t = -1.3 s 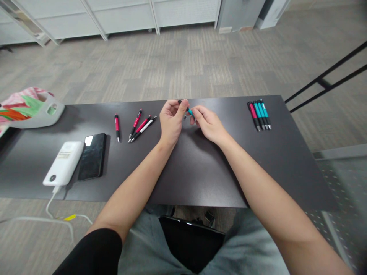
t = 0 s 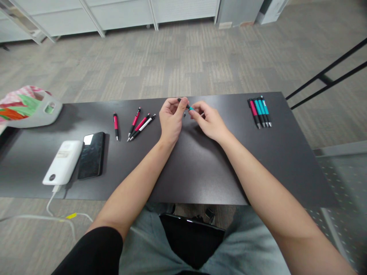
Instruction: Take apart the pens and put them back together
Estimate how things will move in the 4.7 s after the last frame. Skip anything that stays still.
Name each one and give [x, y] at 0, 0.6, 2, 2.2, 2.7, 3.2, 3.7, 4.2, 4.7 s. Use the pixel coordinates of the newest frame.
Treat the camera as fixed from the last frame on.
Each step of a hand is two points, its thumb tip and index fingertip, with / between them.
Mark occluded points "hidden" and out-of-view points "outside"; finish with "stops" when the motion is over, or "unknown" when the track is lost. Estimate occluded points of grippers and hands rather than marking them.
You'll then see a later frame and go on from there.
teal pen barrel: [193, 109] [207, 110] [208, 104] [209, 107] [206, 109] hidden hidden hidden hidden
black pen grip section: [180, 100] [172, 99] [188, 101] [192, 103] [191, 106] [189, 107] [189, 113] stops
white ink refill: hidden [192, 102] [199, 95] [203, 93] [199, 100] [203, 93] [199, 97] [198, 99] [193, 106]
small pen spring: hidden [187, 99] [195, 91] [200, 87] [195, 96] [202, 87] [197, 94] [195, 96] hidden
left hand: [189, 93]/[181, 103] [168, 84]/[164, 88] [188, 99]/[178, 96] [191, 104]/[181, 99] [195, 103]/[189, 101] [196, 116]/[190, 101] [191, 120]/[190, 105] [190, 122]/[189, 106] [192, 104]/[189, 103]
right hand: [184, 111]/[192, 114] [192, 107]/[196, 111] [198, 99]/[201, 107] [194, 104]/[198, 106] [188, 109]/[195, 112] [196, 95]/[197, 106] [201, 98]/[200, 106] [200, 100]/[197, 107] [190, 108]/[195, 113]

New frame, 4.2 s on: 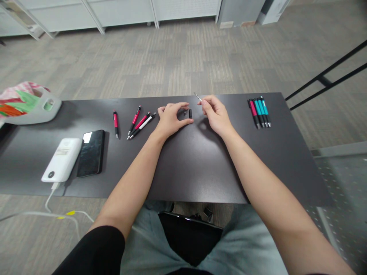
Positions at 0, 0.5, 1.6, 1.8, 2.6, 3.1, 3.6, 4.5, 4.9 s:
white ink refill: [198, 98] [194, 105] [202, 95] [201, 95] [200, 96] [195, 105] [198, 106] [201, 116] [198, 116]
small pen spring: [196, 95] hidden hidden hidden [195, 114] stops
left hand: [190, 122]/[189, 105] [192, 103]/[189, 102] [193, 114]/[198, 108] [193, 116]/[199, 110] [195, 118]/[198, 111] [194, 100]/[191, 102] [197, 107]/[195, 109] [202, 129]/[205, 124] [200, 127]/[204, 122]
right hand: [201, 99]/[198, 106] [191, 107]/[195, 113] [201, 95]/[203, 105] [203, 96]/[202, 105] [201, 97]/[201, 106] [193, 105]/[195, 112] [212, 90]/[208, 95] [211, 90]/[207, 96] [208, 88]/[201, 96]

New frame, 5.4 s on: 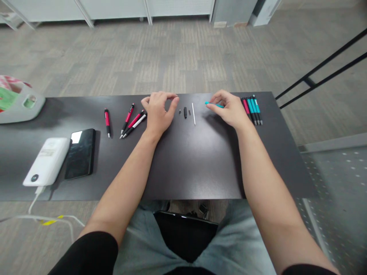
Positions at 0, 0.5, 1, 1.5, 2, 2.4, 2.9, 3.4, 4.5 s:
teal pen barrel: [214, 105] [209, 113] [208, 108] [216, 102] [205, 111] stops
left hand: [177, 97]/[177, 99] [176, 96]/[175, 98] [178, 97]/[177, 100] [178, 97]/[177, 100] [177, 98]/[177, 101] [174, 97]/[174, 100] [169, 100]/[171, 100] [175, 105]/[177, 105] [184, 107]/[186, 108]
right hand: [203, 106]/[209, 103] [201, 117]/[201, 115] [199, 111]/[200, 110] [206, 105]/[207, 103] [200, 120]/[200, 113] [215, 101]/[211, 99] [214, 103]/[211, 101] [200, 116]/[201, 109] [258, 70]/[235, 85]

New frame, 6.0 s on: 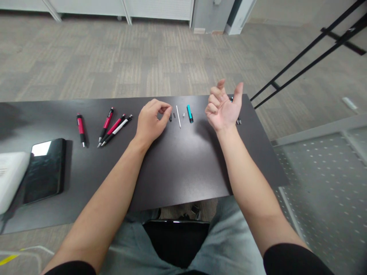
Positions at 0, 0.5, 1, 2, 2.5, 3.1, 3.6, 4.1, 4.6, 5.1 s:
teal pen barrel: [190, 114] [190, 114] [191, 113] [184, 104] [178, 110] [178, 111] [184, 103] [187, 100] [197, 92] [195, 92]
white ink refill: [178, 116] [178, 116] [178, 116] [178, 116] [178, 116] [178, 116] [179, 115] [183, 117] [193, 133] [180, 99]
small white pen click piece: [183, 115] [183, 115] [178, 111] [167, 101] [171, 105] hidden hidden hidden hidden hidden
left hand: [168, 109]/[170, 112] [170, 111]/[170, 104] [187, 125]/[189, 123] [165, 97]/[166, 96] [171, 101]/[170, 103] [177, 104]/[175, 107] [176, 121]/[176, 114] [180, 125]/[178, 118] [180, 129]/[181, 132] [167, 101]/[164, 103]
right hand: [252, 78]/[219, 84] [207, 75]/[202, 93] [194, 118]/[197, 117] [177, 111]/[183, 107] [173, 117]/[178, 112] [173, 118]/[179, 113] [175, 106]/[183, 105] [183, 103]/[185, 102] [197, 93]/[191, 93] [194, 94]/[192, 94]

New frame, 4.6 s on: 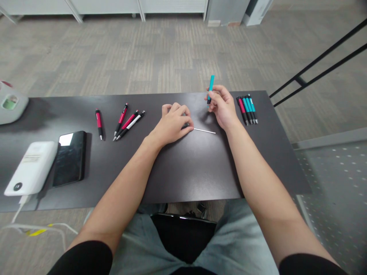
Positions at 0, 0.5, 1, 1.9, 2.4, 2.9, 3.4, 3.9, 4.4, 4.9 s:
teal pen barrel: [210, 88] [208, 89] [199, 100] [196, 104] [189, 109] [192, 102] [196, 98] [196, 98] [196, 98] [189, 106]
white ink refill: [204, 131] [192, 96] [177, 89] [178, 98] [177, 98] [184, 89] [190, 81] [190, 81] [190, 82] [179, 97]
small pen spring: [186, 112] [186, 112] [186, 112] [186, 112] [186, 112] [186, 112] hidden hidden hidden [170, 91]
left hand: [190, 127]/[191, 129] [178, 97]/[175, 100] [163, 86]/[159, 85] [172, 93]/[167, 91] [180, 93]/[172, 94] [188, 101]/[181, 95] [187, 116]/[190, 114] [188, 118]/[189, 117] [190, 105]/[187, 103] [165, 82]/[161, 86]
right hand: [210, 89]/[204, 89] [207, 91]/[204, 91] [193, 104]/[198, 103] [192, 107]/[194, 105] [184, 114]/[188, 111] [187, 109]/[191, 106] [191, 105]/[194, 102] [190, 105]/[195, 102] [190, 104]/[194, 102] [185, 112]/[190, 110]

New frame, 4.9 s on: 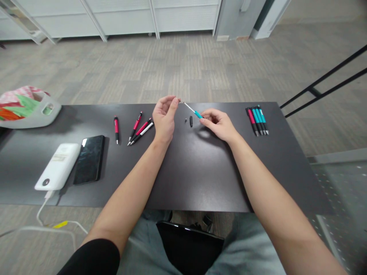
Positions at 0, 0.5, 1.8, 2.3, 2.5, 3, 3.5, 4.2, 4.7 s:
black pen grip section: [191, 121] [191, 121] [192, 120] [178, 104] [175, 101] [181, 104] [193, 111] [196, 110] [197, 111]
white ink refill: [190, 108] [189, 108] [199, 100] [194, 107] [190, 110] [190, 112] hidden hidden hidden
small pen spring: [182, 102] [182, 102] [198, 95] [190, 103] [186, 107] hidden hidden hidden hidden
left hand: [178, 94]/[174, 97] [179, 95]/[175, 97] [193, 126]/[193, 117] [175, 93]/[171, 96] [171, 93]/[167, 96] [177, 96]/[172, 95] [193, 106]/[184, 104] [195, 101]/[187, 108] [196, 102]/[189, 107]
right hand: [195, 122]/[199, 119] [194, 122]/[199, 120] [198, 117]/[202, 114] [197, 120]/[200, 117] [194, 124]/[198, 120] [195, 124]/[197, 120] [194, 121]/[199, 117] [199, 112]/[203, 119] [199, 111]/[204, 119]

